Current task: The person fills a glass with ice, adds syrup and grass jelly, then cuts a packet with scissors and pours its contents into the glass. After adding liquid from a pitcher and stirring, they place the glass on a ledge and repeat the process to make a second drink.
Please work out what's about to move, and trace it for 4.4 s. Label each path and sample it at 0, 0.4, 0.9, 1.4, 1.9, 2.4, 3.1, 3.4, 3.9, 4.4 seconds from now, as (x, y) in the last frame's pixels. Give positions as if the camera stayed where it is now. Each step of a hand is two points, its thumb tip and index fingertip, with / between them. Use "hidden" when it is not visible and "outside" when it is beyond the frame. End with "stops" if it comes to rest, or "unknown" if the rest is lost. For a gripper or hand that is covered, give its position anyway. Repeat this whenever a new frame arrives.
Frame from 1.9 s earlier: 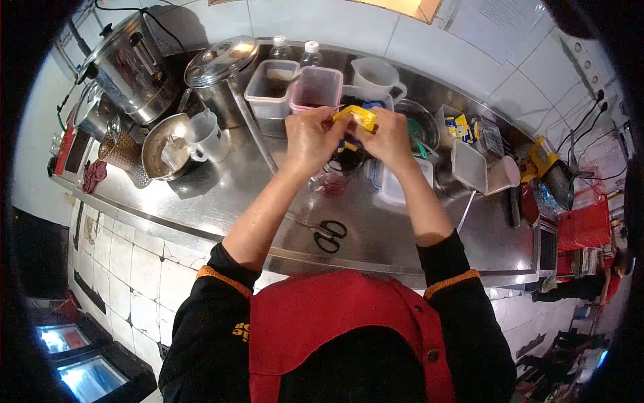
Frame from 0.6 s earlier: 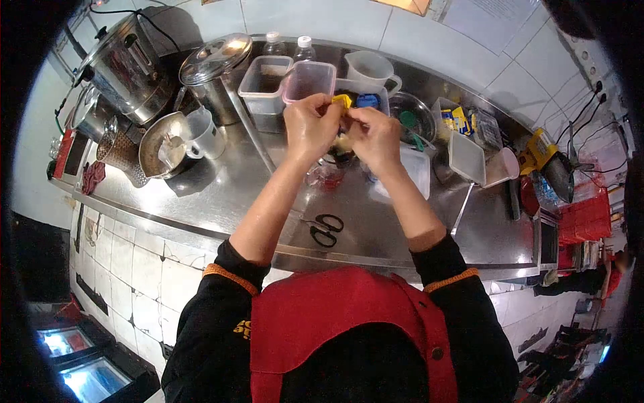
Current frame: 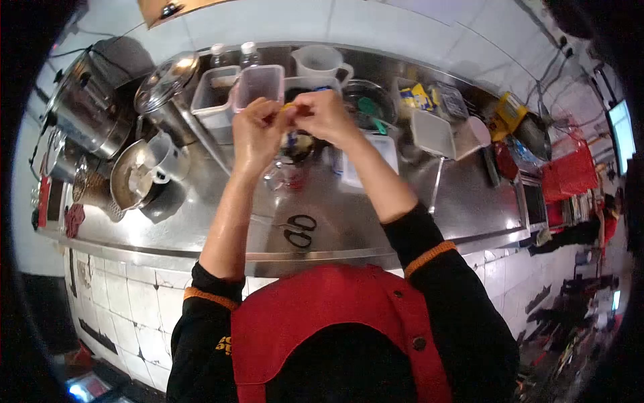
yellow and blue sachet: (288, 108) (286, 106) (287, 103) (288, 99) (291, 99) (291, 99) (250, 127) (161, 142) (137, 170) (137, 170)
large translucent plastic pitcher: (318, 62) (318, 62) (318, 62) (318, 62) (318, 62) (318, 62) (318, 62) (317, 67) (321, 55) (352, 72)
left hand: (291, 111)/(285, 116) (290, 105)/(288, 114) (286, 101)/(285, 112) (294, 106)/(280, 107) (296, 100)/(281, 110) (292, 103)/(286, 98) (223, 134)/(234, 134) (146, 167)/(162, 157) (166, 165)/(175, 157) (275, 172)/(272, 173)
right hand: (289, 120)/(288, 109) (290, 122)/(284, 113) (285, 128)/(292, 118) (287, 129)/(286, 111) (285, 134)/(294, 116) (285, 133)/(286, 116) (332, 57)/(349, 52) (334, 61)/(338, 60) (351, 36)/(351, 38) (381, 41)/(376, 33)

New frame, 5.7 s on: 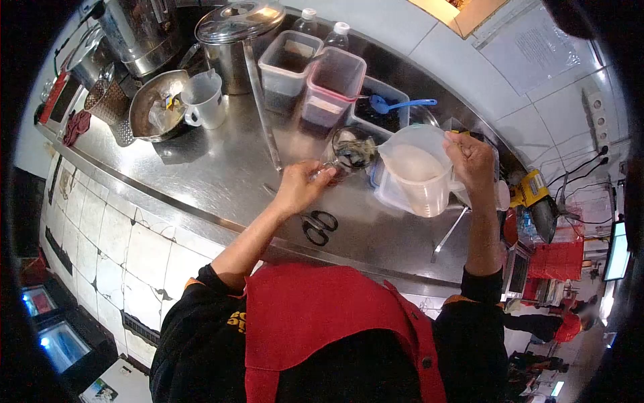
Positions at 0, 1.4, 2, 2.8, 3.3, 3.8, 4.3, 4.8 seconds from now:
large translucent plastic pitcher: (417, 169) (416, 162) (419, 163) (426, 166) (430, 164) (431, 167) (440, 217) (444, 243)
left hand: (332, 172)/(326, 175) (332, 172)/(326, 177) (331, 173)/(325, 177) (332, 173)/(325, 176) (330, 174)/(326, 175) (331, 174)/(326, 175) (229, 135)/(228, 126) (108, 100)/(105, 99)
right hand: (447, 145)/(449, 137) (445, 131)/(446, 124) (447, 128)/(447, 126) (452, 133)/(452, 129) (456, 128)/(457, 129) (460, 134)/(459, 131) (478, 201)/(472, 201) (471, 233)/(468, 231)

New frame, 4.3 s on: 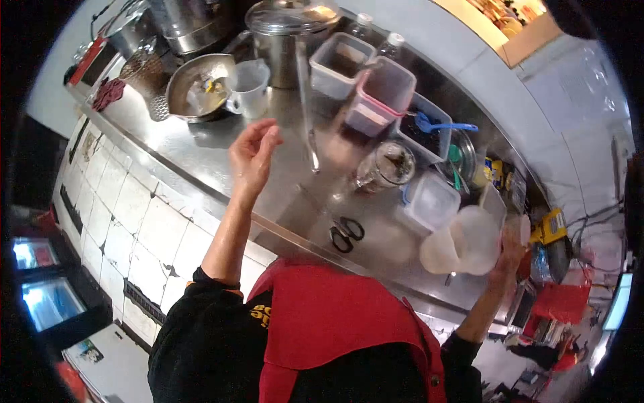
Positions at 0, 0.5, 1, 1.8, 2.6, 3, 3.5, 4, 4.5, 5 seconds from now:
large translucent plastic pitcher: (464, 243) (462, 267) stops
glass mug with dark drink: (385, 167) (385, 167) (385, 167) (385, 167) (385, 167) (385, 167) (385, 167) (385, 167) (389, 163) (445, 135)
long metal spoon: hidden hidden hidden (138, 68) (133, 62) (387, 187) (440, 175) (417, 157) (425, 156) (495, 113)
left hand: (274, 130)/(274, 120) (147, 72)/(144, 71) (163, 60)/(160, 63) (134, 63)/(129, 66) (128, 50)/(113, 38) (344, 207)/(344, 209) (352, 193)/(361, 172) (352, 198)/(357, 176) (366, 182)/(361, 184) (417, 119)/(419, 128)
right hand: (502, 234)/(497, 232) (489, 263)/(486, 260) (503, 276)/(504, 276) (514, 258)/(507, 260) (439, 191)/(439, 204) (431, 183)/(396, 173) (438, 166)/(439, 167) (425, 149)/(430, 147) (463, 183)/(473, 176) (408, 267)/(409, 266)

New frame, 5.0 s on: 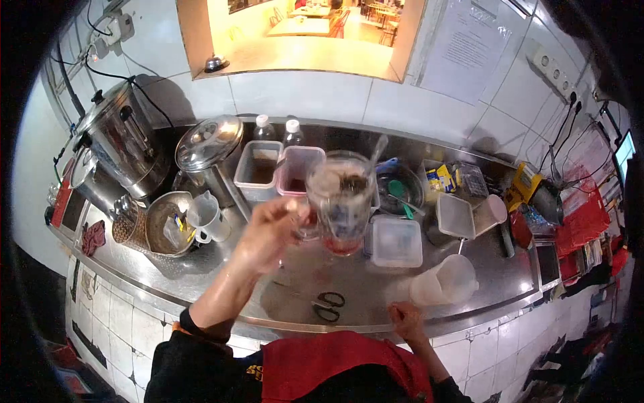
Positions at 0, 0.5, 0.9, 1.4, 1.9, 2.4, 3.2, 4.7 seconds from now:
glass mug with dark drink: (342, 201) (353, 38) (346, 40) (348, 41) stops
left hand: (302, 210)/(309, 215) (348, 19)/(346, 27) (342, 22)/(338, 28) (338, 25)/(311, 17) (546, 146)/(543, 107) (524, 338)/(524, 325) (450, 349)/(444, 341) (335, 380)/(332, 375)
right hand: (391, 309)/(392, 307) (397, 323)/(400, 324) (399, 320)/(404, 322) (394, 325)/(404, 323) (419, 344)/(418, 341) (475, 356)/(476, 353) (457, 380)/(456, 379) (419, 361)/(422, 366)

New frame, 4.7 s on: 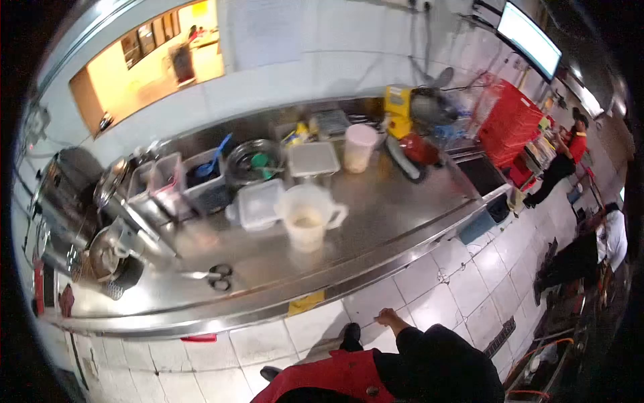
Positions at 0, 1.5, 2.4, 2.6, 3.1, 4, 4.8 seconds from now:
clear glass mug: hidden hidden (186, 375) (193, 366) outside (221, 399) outside
left hand: (277, 359)/(278, 356) (262, 388)/(267, 392) (192, 369)/(179, 364) (202, 370)/(197, 368) outside (225, 400)/outside outside
right hand: (373, 319)/(380, 323) (135, 301)/(137, 295) (188, 366)/(185, 364) (155, 314)/(154, 309) (168, 264)/(172, 258) (158, 301)/(160, 289) (125, 290)/(128, 277)

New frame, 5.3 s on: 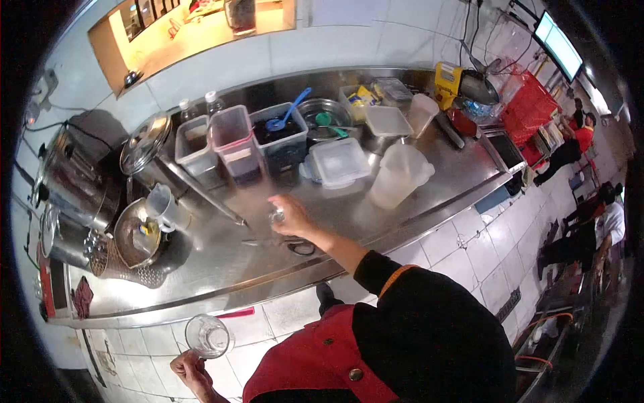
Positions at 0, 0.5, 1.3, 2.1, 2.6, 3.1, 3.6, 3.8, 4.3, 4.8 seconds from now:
clear glass mug: (207, 337) (211, 262) (200, 233) (211, 229) stops
flat translucent white lid: (387, 121) (387, 121) (380, 119) (435, 166) (435, 166) (435, 166) (435, 166) (435, 166) hidden hidden
small steel pot of yellow syrup: (380, 140) (380, 140) (380, 140) (380, 140) (380, 140) (381, 139) (386, 115) (376, 102) (258, 149) (158, 207)
small metal ladle: (399, 142) (399, 142) (399, 142) (404, 148) (417, 149) (427, 138) (423, 106) (411, 91) (264, 133) (138, 206)
left hand: (193, 352)/(195, 370) (180, 280)/(184, 289) (165, 246)/(169, 262) (182, 253)/(187, 251) (351, 129)/(348, 128) (381, 133)/(380, 136) (380, 102)/(374, 102) (360, 98)/(355, 89) (212, 154)/(215, 134) (123, 231)/(112, 212)
right hand: (274, 223)/(272, 200) (269, 214)/(268, 188) (386, 139)/(381, 120) (412, 165)/(413, 165) (427, 173)/(428, 161) (443, 156)/(443, 154) (428, 118)/(428, 116) (414, 99)/(414, 98) (291, 163)/(289, 152) (164, 148)/(168, 161)

